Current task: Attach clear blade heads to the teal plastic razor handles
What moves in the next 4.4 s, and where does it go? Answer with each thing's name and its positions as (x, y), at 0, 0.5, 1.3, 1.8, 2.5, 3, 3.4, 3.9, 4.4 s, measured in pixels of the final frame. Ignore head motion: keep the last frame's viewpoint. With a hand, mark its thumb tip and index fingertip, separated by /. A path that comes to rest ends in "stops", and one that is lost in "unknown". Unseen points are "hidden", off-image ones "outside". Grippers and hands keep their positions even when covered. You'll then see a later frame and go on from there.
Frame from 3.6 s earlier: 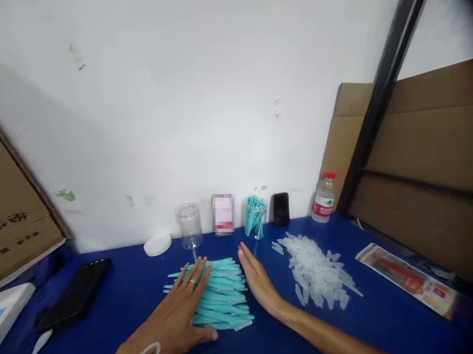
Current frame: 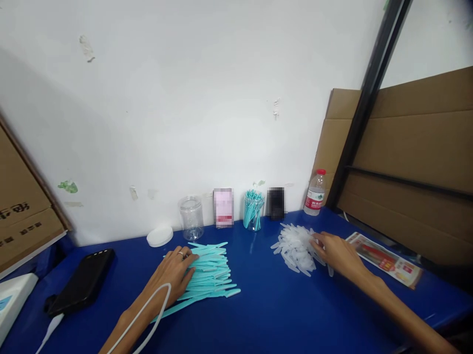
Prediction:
pile of teal razor handles: (201, 275) (201, 275) (203, 273) (203, 272) (204, 274) (199, 273) (203, 272) (215, 260) (211, 262)
left hand: (196, 266)/(200, 257) (194, 264)/(193, 259) (195, 259)/(202, 249) (192, 257)/(197, 249) (201, 264)/(209, 249) (177, 304)/(179, 266) (196, 293)/(203, 257) (207, 272)/(216, 246) (185, 277)/(206, 248)
right hand: (311, 239)/(314, 244) (307, 239)/(308, 240) (310, 237)/(314, 244) (317, 236)/(312, 233) (314, 241)/(309, 238) (304, 249)/(298, 250) stops

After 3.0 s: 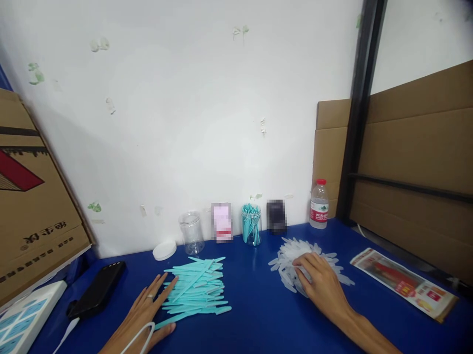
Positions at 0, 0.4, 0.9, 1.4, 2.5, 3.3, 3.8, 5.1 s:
pile of teal razor handles: (194, 287) (196, 286) (210, 275) (208, 277) (212, 271) (217, 273) (214, 275) (221, 278)
left hand: (173, 317)/(176, 279) (190, 307)/(198, 271) (203, 287)/(212, 261) (183, 291)/(204, 262) (219, 283)/(220, 258) (222, 270)/(223, 253) (188, 256)/(185, 252) (221, 303)/(225, 262)
right hand: (299, 266)/(294, 268) (299, 268)/(294, 270) (302, 266)/(297, 268) (302, 267)/(297, 268) (303, 267)/(297, 267) (291, 262)/(281, 257) (236, 239)/(238, 235) (237, 240)/(235, 242)

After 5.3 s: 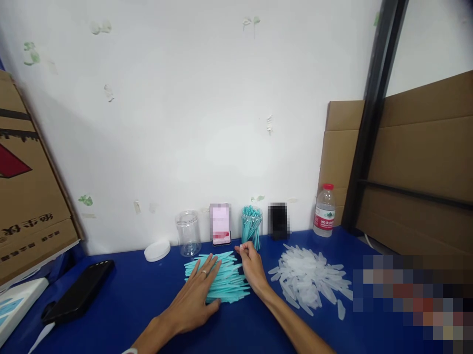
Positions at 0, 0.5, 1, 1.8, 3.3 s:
left hand: (212, 298)/(223, 259) (221, 313)/(223, 251) (225, 302)/(224, 252) (192, 256)/(189, 250) (195, 256)/(195, 247)

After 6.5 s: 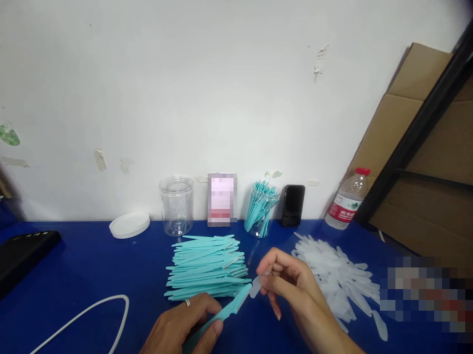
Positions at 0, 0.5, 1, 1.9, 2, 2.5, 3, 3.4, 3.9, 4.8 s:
teal razor handle: hidden (212, 330) (235, 334) hidden hidden hidden outside stops
teal razor handle: hidden hidden hidden hidden hidden hidden hidden (214, 307) (214, 313) (219, 332)
clear blade head: (256, 286) (246, 303) (273, 313) hidden hidden hidden outside stops
clear blade head: hidden hidden hidden hidden hidden hidden (268, 251) (254, 283) (252, 286) (250, 323)
right hand: (259, 275)/(260, 278) (239, 314)/(249, 304) (277, 315)/(274, 324) outside (244, 347)/(254, 351) (296, 265)/(286, 259) (272, 256)/(264, 249) (256, 281)/(261, 286) (255, 281)/(259, 285) (282, 247)/(296, 262)

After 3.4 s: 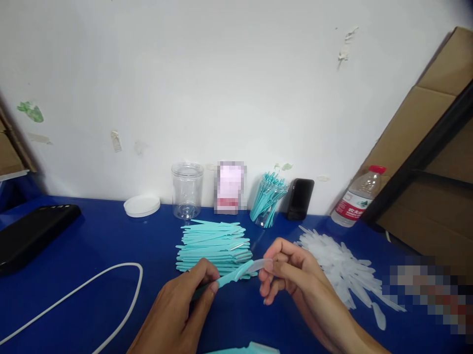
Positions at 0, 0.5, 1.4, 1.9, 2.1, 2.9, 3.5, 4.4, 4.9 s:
teal razor handle: (236, 351) (236, 351) (236, 351) (236, 351) (236, 351) (236, 353) outside outside outside
teal razor handle: (221, 282) (221, 287) (225, 304) (230, 323) (226, 322) (229, 317) outside outside outside
clear blade head: (265, 348) (265, 348) (265, 348) (265, 348) (265, 348) (267, 350) outside outside outside
clear blade head: (259, 265) (257, 267) (254, 299) (261, 324) (256, 321) (259, 321) outside (269, 347) (269, 347)
clear blade head: hidden hidden hidden hidden hidden hidden hidden (279, 259) (275, 251)
left hand: (219, 279)/(216, 300) (221, 286)/(219, 304) (223, 298)/(224, 315) (230, 314)/(230, 324) (225, 315)/(224, 324) (233, 335)/(245, 324) outside (220, 291)/(230, 290) (207, 260)/(210, 259)
right hand: (263, 261)/(267, 267) (262, 261)/(265, 266) (291, 232)/(303, 248) (291, 225)/(305, 240) (291, 224)/(306, 240) (290, 225)/(304, 241) (292, 226)/(306, 241) (287, 260)/(283, 262) (281, 252)/(279, 256)

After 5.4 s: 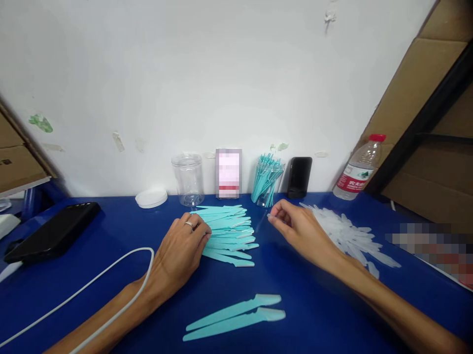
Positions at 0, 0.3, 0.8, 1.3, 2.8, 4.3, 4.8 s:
teal razor handle: (235, 324) (235, 324) (235, 324) (235, 324) (235, 324) (244, 316) (248, 331)
teal razor handle: (234, 311) (234, 311) (234, 311) (234, 311) (234, 311) (246, 306) (242, 319)
teal razor handle: (219, 239) (215, 234) (220, 244) (221, 251) (232, 286) (243, 294) (239, 308)
clear blade head: (272, 314) (272, 314) (272, 314) (272, 314) (272, 314) (278, 321) (283, 332)
clear blade head: (268, 299) (268, 299) (268, 299) (268, 299) (268, 299) (269, 307) (274, 314)
clear blade head: (270, 216) (256, 221) (250, 231) (245, 243) (263, 280) (267, 294) (269, 302)
left hand: (207, 232)/(211, 238) (209, 235)/(209, 246) (214, 244)/(213, 259) (217, 252)/(218, 265) (226, 286)/(233, 292) (231, 317)/(238, 334) (231, 286)/(236, 293)
right hand: (270, 217)/(273, 221) (262, 219)/(257, 220) (256, 227)/(254, 231) (247, 242)/(252, 244) (268, 282)/(269, 283) (281, 322)/(273, 298) (262, 259)/(258, 265)

